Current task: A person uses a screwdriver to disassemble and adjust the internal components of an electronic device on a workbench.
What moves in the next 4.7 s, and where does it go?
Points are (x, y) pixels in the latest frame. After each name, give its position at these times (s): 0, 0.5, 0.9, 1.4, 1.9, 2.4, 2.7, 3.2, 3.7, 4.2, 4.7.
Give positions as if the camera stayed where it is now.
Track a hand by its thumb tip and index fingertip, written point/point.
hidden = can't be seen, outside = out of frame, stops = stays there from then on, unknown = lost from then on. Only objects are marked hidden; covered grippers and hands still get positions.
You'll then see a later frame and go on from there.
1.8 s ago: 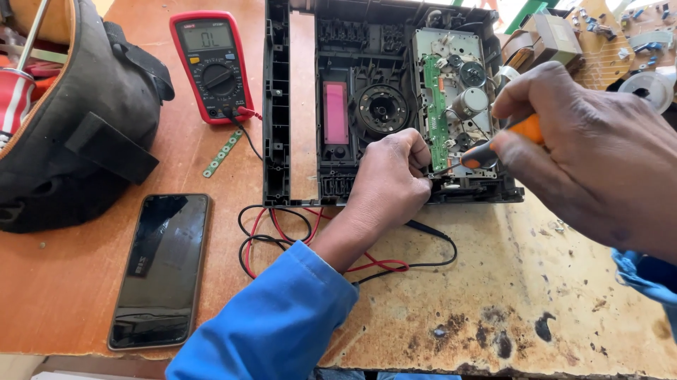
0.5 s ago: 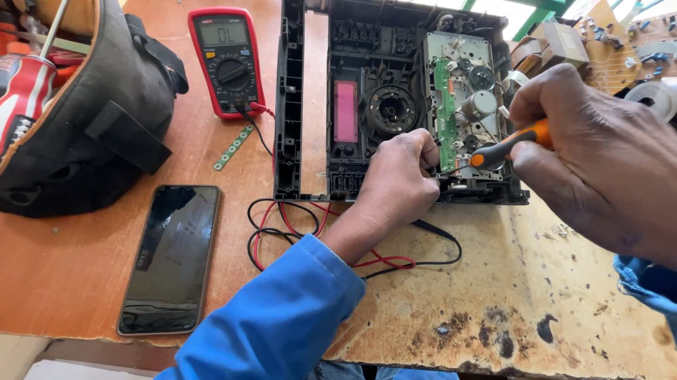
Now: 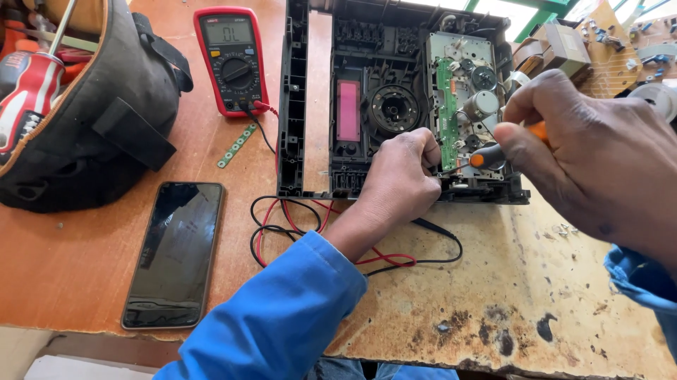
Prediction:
right hand: (503, 132)/(517, 118) (494, 130)/(512, 123) (514, 150)/(516, 123) (517, 151)/(523, 119) (516, 147)/(525, 113) (509, 141)/(520, 119) (492, 138)/(519, 125) (490, 125)/(514, 119) (501, 130)/(521, 126) (504, 138)/(520, 141) (502, 137)/(508, 125)

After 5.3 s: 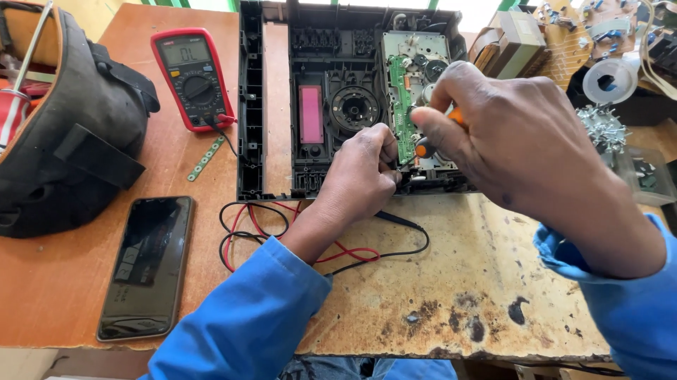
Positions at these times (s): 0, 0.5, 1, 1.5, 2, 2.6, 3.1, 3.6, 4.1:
orange and black screwdriver: (429, 145) (431, 140) (436, 138) (473, 131) (589, 151) (622, 99) (638, 51) (574, 107) (525, 127)
left hand: (390, 177)/(389, 163) (387, 175)/(389, 164) (389, 176)/(391, 163) (393, 175)/(390, 164) (411, 174)/(402, 161) (537, 218)/(528, 219) (539, 207)/(540, 211) (515, 114)/(492, 131) (489, 134)/(476, 153)
right hand: (414, 117)/(444, 113) (430, 130)/(446, 136) (434, 126)/(444, 125) (468, 98)/(478, 131) (576, 126)/(608, 148) (642, 77)/(656, 93) (635, 61)/(667, 63) (534, 129)/(533, 112) (487, 146)/(484, 138)

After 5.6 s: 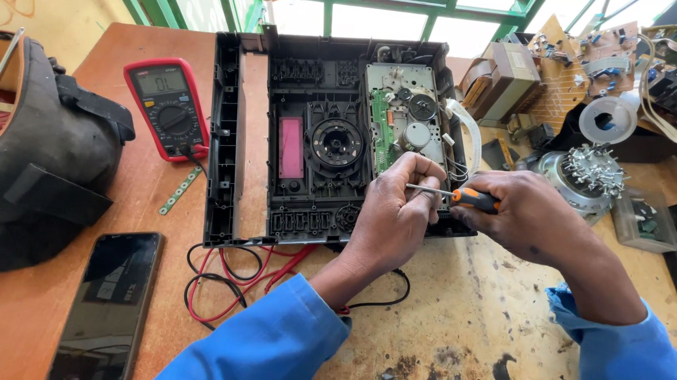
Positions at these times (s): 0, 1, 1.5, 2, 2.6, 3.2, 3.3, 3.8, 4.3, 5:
orange and black screwdriver: (470, 197) (469, 187) (473, 182) (478, 175) (563, 163) (535, 200) (531, 199) (531, 198) (530, 199) (523, 195)
left hand: (433, 180)/(442, 185) (438, 183)/(440, 172) (438, 185)/(443, 177) (445, 198)/(466, 187) (466, 236)/(454, 203) (459, 241)/(453, 204) stops
right hand: (454, 215)/(481, 214) (450, 206)/(448, 206) (452, 208)/(474, 192) (462, 193)/(468, 184) (554, 169)/(587, 147) (527, 201)/(539, 191) (524, 199)/(536, 191) (526, 197)/(535, 187) (525, 199)/(537, 189) (494, 202)/(529, 182)

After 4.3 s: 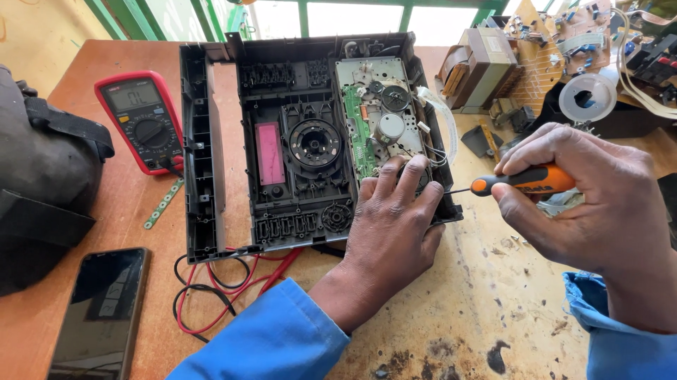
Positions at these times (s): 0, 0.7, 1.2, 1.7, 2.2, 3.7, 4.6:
orange and black screwdriver: (501, 184) (497, 180) (486, 183) (486, 184) (484, 172) (479, 182) (483, 179)
left hand: (441, 231)/(432, 196) (440, 231)/(435, 192) (442, 235)/(431, 174) (438, 235)/(431, 179) stops
right hand: (497, 184)/(508, 173) (469, 189)/(502, 166) (497, 149)/(505, 164) (494, 156)/(503, 166) (505, 164)/(510, 134) (473, 157)/(496, 171) (483, 151)/(506, 166)

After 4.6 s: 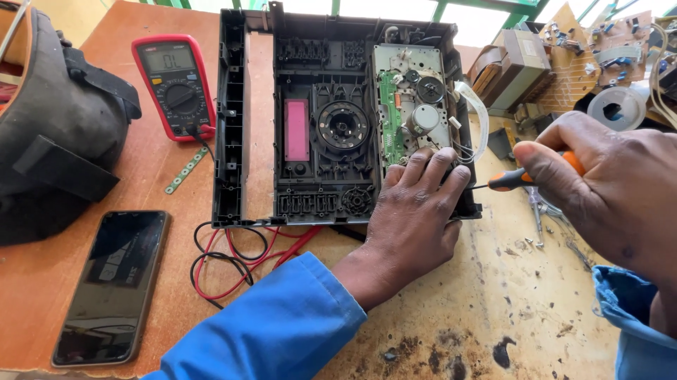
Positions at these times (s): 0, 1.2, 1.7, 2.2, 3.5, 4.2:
left hand: (454, 228)/(463, 175) (452, 227)/(463, 174) (453, 227)/(465, 174) (455, 226)/(464, 173) (431, 218)/(463, 176) (430, 217)/(463, 175)
right hand: (524, 149)/(542, 166) (531, 164)/(539, 138) (532, 166)/(539, 147) (539, 167)/(545, 142) (510, 154)/(539, 155) (512, 150)/(538, 154)

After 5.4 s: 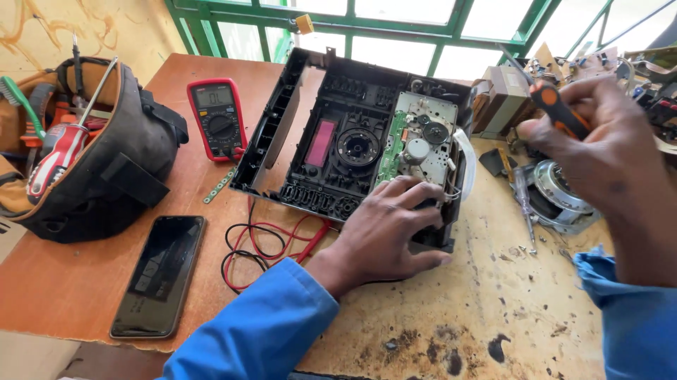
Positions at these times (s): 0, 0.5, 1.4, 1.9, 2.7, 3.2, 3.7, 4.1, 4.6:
orange and black screwdriver: (549, 102) (523, 124) (525, 148) (489, 176) (533, 211) (529, 224) (532, 221) (526, 221) (539, 162)
black stereo chassis with cassette mechanism: (358, 148) (370, 152) (386, 162) (381, 144) stops
left hand: (449, 262)/(437, 225) (417, 269)/(392, 252) (391, 243)/(380, 188) (373, 171)/(373, 146) (439, 216)/(430, 188) (429, 222)/(425, 192) (429, 219)/(428, 193) (429, 221)/(430, 194) (431, 220)/(420, 197)
right hand: (527, 124)/(555, 111) (496, 129)/(482, 112) (506, 166)/(515, 187) (471, 194)/(493, 221) (525, 238)/(537, 243) (528, 251)/(534, 252) (526, 249)/(531, 249) (518, 249)/(527, 249) (504, 187)/(509, 193)

